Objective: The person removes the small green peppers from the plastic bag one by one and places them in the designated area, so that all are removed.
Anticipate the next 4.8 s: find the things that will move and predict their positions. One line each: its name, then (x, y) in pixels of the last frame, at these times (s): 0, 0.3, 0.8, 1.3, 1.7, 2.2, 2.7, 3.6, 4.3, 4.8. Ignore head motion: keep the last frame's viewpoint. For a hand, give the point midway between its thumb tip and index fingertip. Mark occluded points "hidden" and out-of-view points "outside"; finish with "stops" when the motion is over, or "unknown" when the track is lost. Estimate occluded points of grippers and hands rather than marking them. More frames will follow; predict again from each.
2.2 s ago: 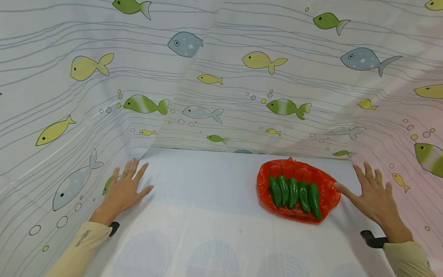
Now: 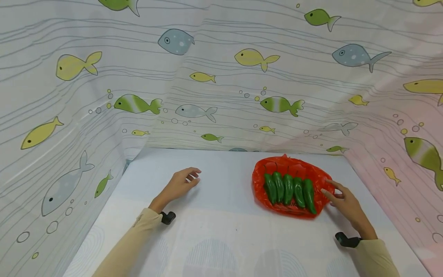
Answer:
left hand: (196, 177) (205, 177) (226, 176) (247, 173) (262, 174) (265, 178) (262, 179) (266, 181) (268, 182) (271, 183)

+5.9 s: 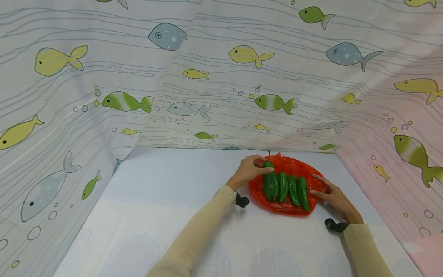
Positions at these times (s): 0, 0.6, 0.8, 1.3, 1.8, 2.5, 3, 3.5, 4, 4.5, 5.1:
small green pepper: (269, 180) (257, 176) (250, 175) (234, 175) (221, 175) (206, 176) (193, 178) (182, 180) (171, 182) (167, 184) (165, 186)
left hand: (267, 166) (256, 163) (249, 162) (232, 161) (218, 161) (202, 162) (191, 164) (179, 166) (168, 168) (164, 171) (165, 173)

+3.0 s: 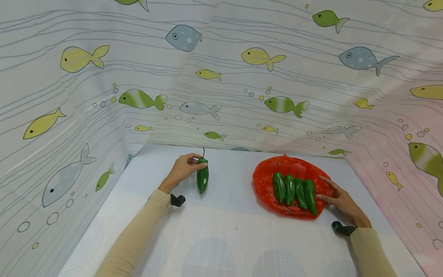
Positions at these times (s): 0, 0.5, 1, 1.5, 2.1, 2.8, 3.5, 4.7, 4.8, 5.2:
small green pepper: (202, 175) (191, 177) (181, 179) (176, 180) (175, 183) (174, 182) (176, 183) stops
left hand: (200, 162) (189, 164) (178, 165) (174, 168) (175, 170) (174, 170) (176, 170) (207, 160) (211, 161) (225, 164)

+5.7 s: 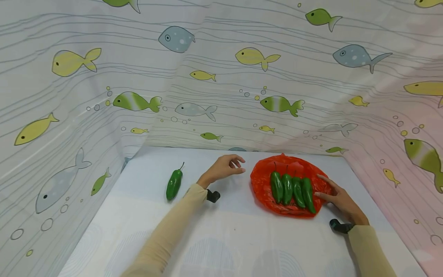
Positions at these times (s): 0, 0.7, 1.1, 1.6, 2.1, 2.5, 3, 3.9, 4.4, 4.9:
small green pepper: (277, 187) (277, 187) (277, 187) (277, 188) (277, 192) (279, 194) (279, 194) (279, 191) (275, 189) (266, 184)
left hand: (241, 168) (269, 174) (274, 175) (273, 180) (274, 185) (277, 187) (279, 183) (281, 178) (278, 175) (268, 170)

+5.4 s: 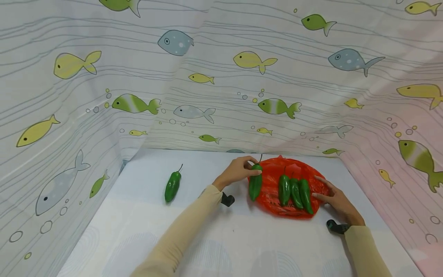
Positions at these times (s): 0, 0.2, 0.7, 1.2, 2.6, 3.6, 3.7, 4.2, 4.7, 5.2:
small green pepper: (255, 182) (251, 183) (239, 183) (226, 182) (201, 182) (189, 184) (188, 184) (186, 185) stops
left hand: (257, 169) (253, 170) (240, 169) (227, 168) (200, 168) (188, 171) (188, 171) stops

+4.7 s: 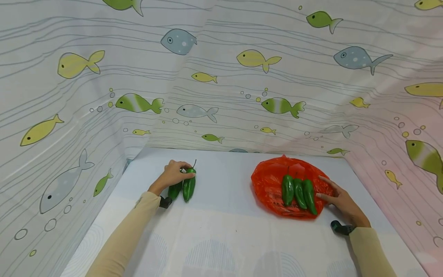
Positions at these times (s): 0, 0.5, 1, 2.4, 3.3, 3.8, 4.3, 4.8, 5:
left hand: (189, 172) (188, 173) (193, 167) (242, 168) (274, 176) (287, 186) (285, 180) (287, 181) (288, 186)

